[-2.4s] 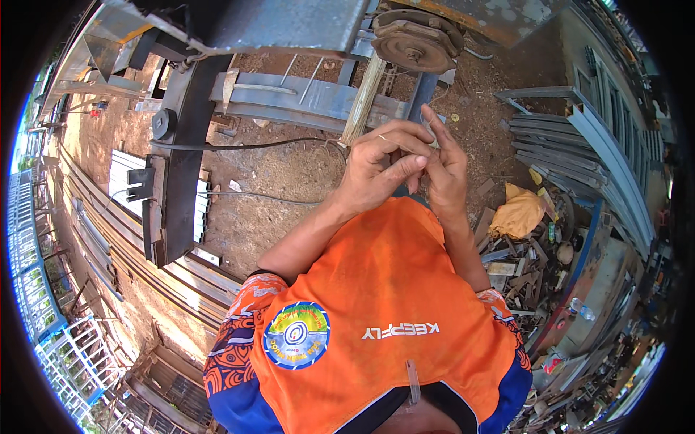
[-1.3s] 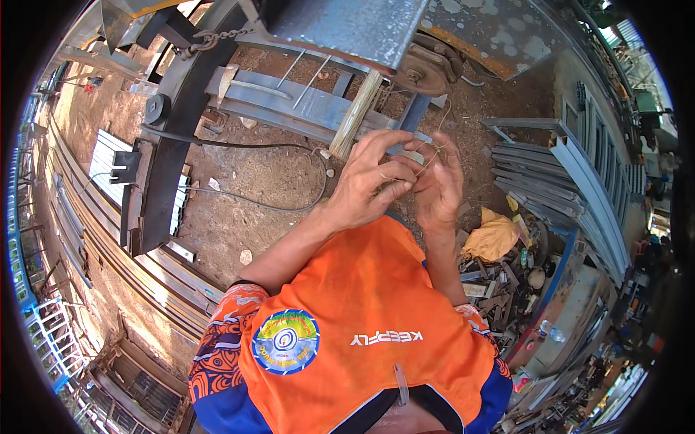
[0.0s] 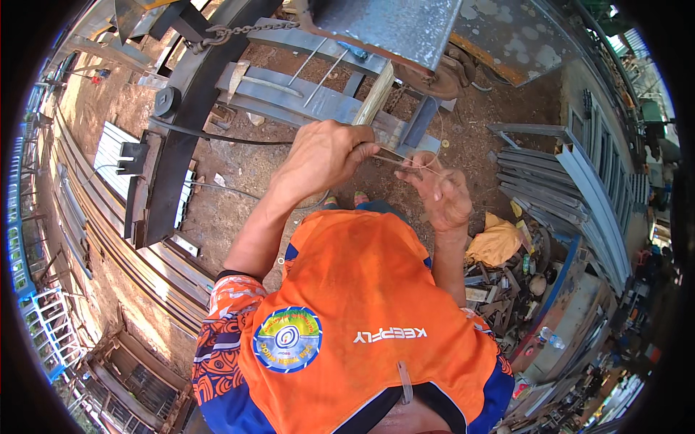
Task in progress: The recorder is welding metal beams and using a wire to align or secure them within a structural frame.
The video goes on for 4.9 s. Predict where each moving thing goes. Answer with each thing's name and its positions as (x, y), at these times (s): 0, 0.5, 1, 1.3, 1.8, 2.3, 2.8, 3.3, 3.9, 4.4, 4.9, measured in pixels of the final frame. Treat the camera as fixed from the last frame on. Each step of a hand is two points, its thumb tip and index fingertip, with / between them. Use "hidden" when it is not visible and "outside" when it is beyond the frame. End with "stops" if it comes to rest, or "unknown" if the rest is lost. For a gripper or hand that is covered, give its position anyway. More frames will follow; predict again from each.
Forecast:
thin metal wire: (402, 162) (377, 157) (374, 161) (359, 176) (399, 170) (396, 198) (392, 201) (362, 191) (365, 137) (380, 165) (394, 156)
left hand: (370, 147)/(362, 146) (309, 160)/(307, 166) (303, 142)/(295, 148) (324, 140)/(316, 147) (370, 144)/(360, 141) (373, 187)/(382, 177) (374, 192)/(384, 191) (323, 151)/(341, 186) (330, 144)/(341, 183) (383, 134)/(384, 145) (400, 136)/(399, 144)
right hand: (453, 183)/(438, 196) (523, 154)/(505, 169) (485, 160)/(469, 147) (450, 191)/(406, 180) (383, 190)/(382, 197) (435, 146)/(413, 180) (427, 149)/(412, 183) (430, 146)/(416, 185) (399, 147)/(381, 160) (394, 166)/(394, 180) (388, 170)/(391, 186)

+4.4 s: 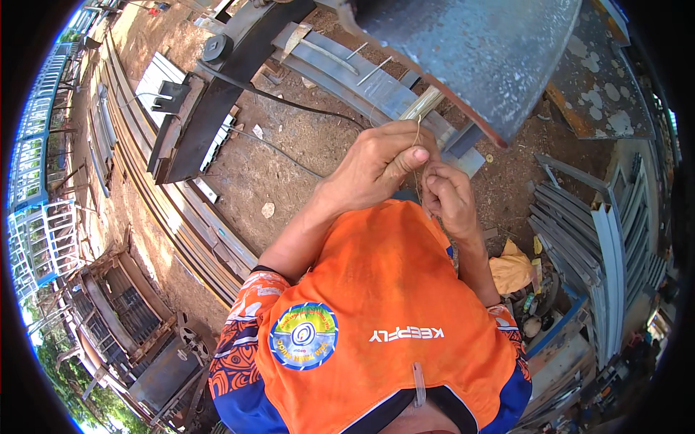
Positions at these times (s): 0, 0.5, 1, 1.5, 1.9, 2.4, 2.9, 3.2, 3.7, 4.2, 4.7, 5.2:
thin metal wire: (417, 174) (434, 167) (427, 168) (417, 170) (417, 168) (412, 166) (413, 179) (412, 157) (418, 157) (422, 162) (420, 161) (424, 172)
left hand: (429, 146)/(428, 154) (447, 150)/(443, 156) (446, 137)/(449, 145) (441, 148)/(446, 150) (424, 145)/(425, 114) (418, 167)/(443, 159) (419, 175)/(428, 171) (406, 158)/(407, 150) (411, 162)/(412, 154) (421, 179)/(424, 168) (416, 167)/(412, 159) (415, 176)/(420, 166)
right hand: (432, 177)/(427, 192) (425, 179)/(423, 196) (418, 174)/(415, 189) (406, 179)/(411, 203) (421, 167)/(418, 196) (431, 165)/(419, 192) (420, 182)/(413, 203) (418, 172)/(412, 188) (436, 166)/(425, 177) (441, 163)/(431, 180) (434, 162)/(429, 182) (431, 170)/(438, 187)

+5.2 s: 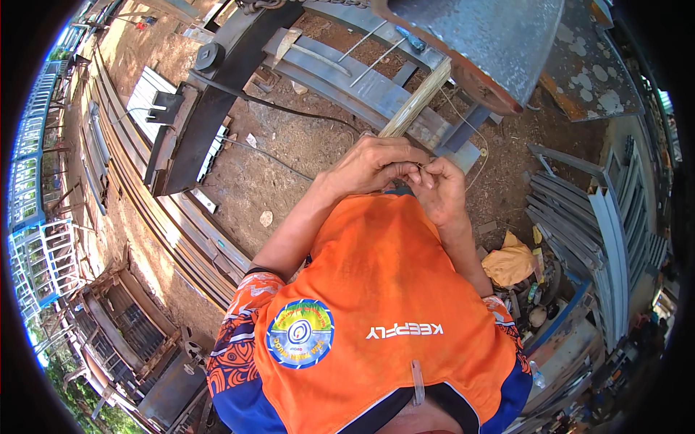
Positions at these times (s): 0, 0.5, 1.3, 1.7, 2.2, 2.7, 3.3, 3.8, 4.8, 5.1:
thin metal wire: (424, 166) (423, 154) (424, 155) (413, 157) (409, 161) (406, 146) (404, 154) (425, 148) (449, 196) (451, 173)
left hand: (416, 170)/(420, 160) (408, 163)/(403, 156) (413, 167)/(410, 161) (403, 169)/(405, 163) (398, 165)/(394, 162) (388, 132)/(393, 140) (393, 103)/(400, 111) (419, 88)/(425, 96) (419, 176)/(433, 169) (445, 194)/(447, 178)
right hand: (430, 164)/(438, 180) (422, 160)/(428, 176) (427, 157)/(424, 171) (415, 167)/(412, 179) (415, 161)/(412, 175) (422, 151)/(412, 163) (416, 166)/(420, 183) (448, 175)/(449, 193) (477, 190)/(476, 196) (454, 169)/(467, 174)

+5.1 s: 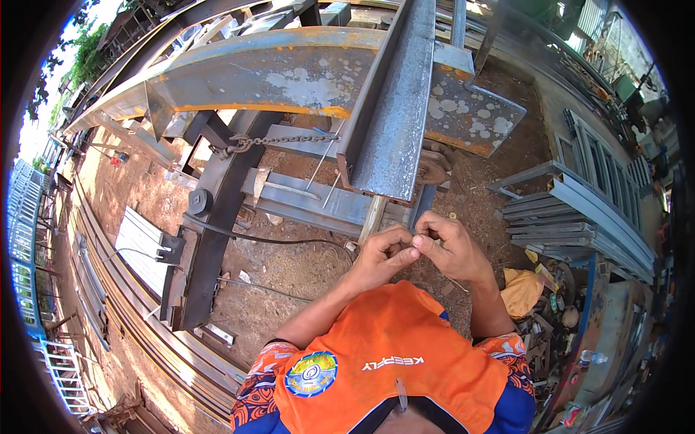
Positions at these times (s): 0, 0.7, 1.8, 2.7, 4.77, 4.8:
thin metal wire: (417, 243) (402, 243) (400, 255) (401, 187) (359, 49) (358, 49)
left hand: (420, 259)/(417, 248) (386, 248)/(392, 244) (352, 240)/(357, 258) (357, 159)/(355, 171) (358, 48)/(364, 61) (358, 48)/(364, 61)
right hand: (416, 238)/(427, 238) (424, 258)/(424, 246) (418, 253)/(421, 248) (472, 230)/(458, 222) (379, 50)/(373, 38) (379, 50)/(373, 39)

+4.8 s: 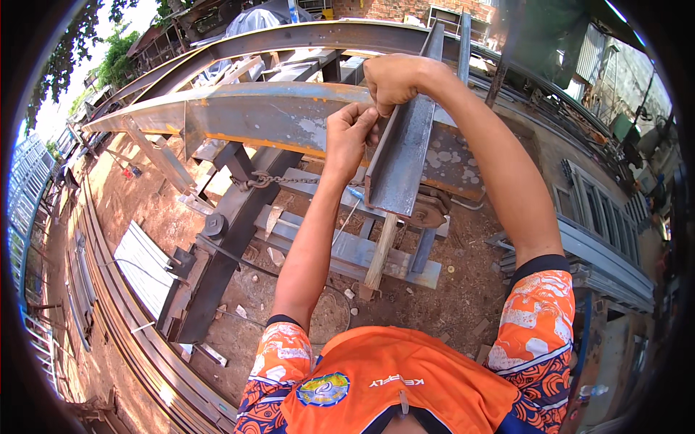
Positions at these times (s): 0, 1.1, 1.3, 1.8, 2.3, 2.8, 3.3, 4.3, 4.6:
thin metal wire: (376, 109) (354, 211) (350, 227) (352, 207) (351, 173) (423, 83) (408, 105) stops
left hand: (376, 108)/(379, 119) (337, 171)/(346, 182) (326, 204)/(342, 213) (343, 214)/(347, 186) (347, 174)/(354, 178) (398, 75)/(396, 91) (388, 99)/(389, 101) (396, 167)/(390, 156) (396, 169)/(389, 158)
right hand: (391, 111)/(388, 101) (400, 195)/(390, 191) (369, 191)/(366, 190) (358, 189)/(358, 168) (386, 184)/(380, 183) (468, 123)/(465, 106) (437, 145)/(440, 150) (419, 155)/(425, 160) (416, 155)/(425, 161)

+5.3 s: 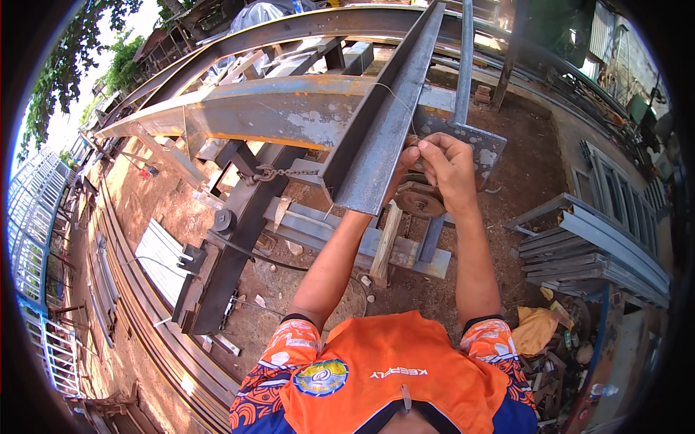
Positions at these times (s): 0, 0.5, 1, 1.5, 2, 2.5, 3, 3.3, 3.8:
left hand: (414, 150)/(413, 141) (393, 138)/(391, 129) (421, 148)/(421, 141) (422, 156)/(420, 155) (414, 160)/(410, 154) (379, 160)/(377, 168) (385, 161)/(387, 164) (389, 163)/(390, 155) (388, 160)/(389, 156)
right hand: (422, 142)/(421, 154) (439, 132)/(439, 142) (438, 136)/(441, 145) (438, 144)/(431, 149) (428, 146)/(425, 156) (404, 157)/(398, 161) (410, 165)/(402, 170) (414, 162)/(408, 162) (411, 168)/(402, 170)

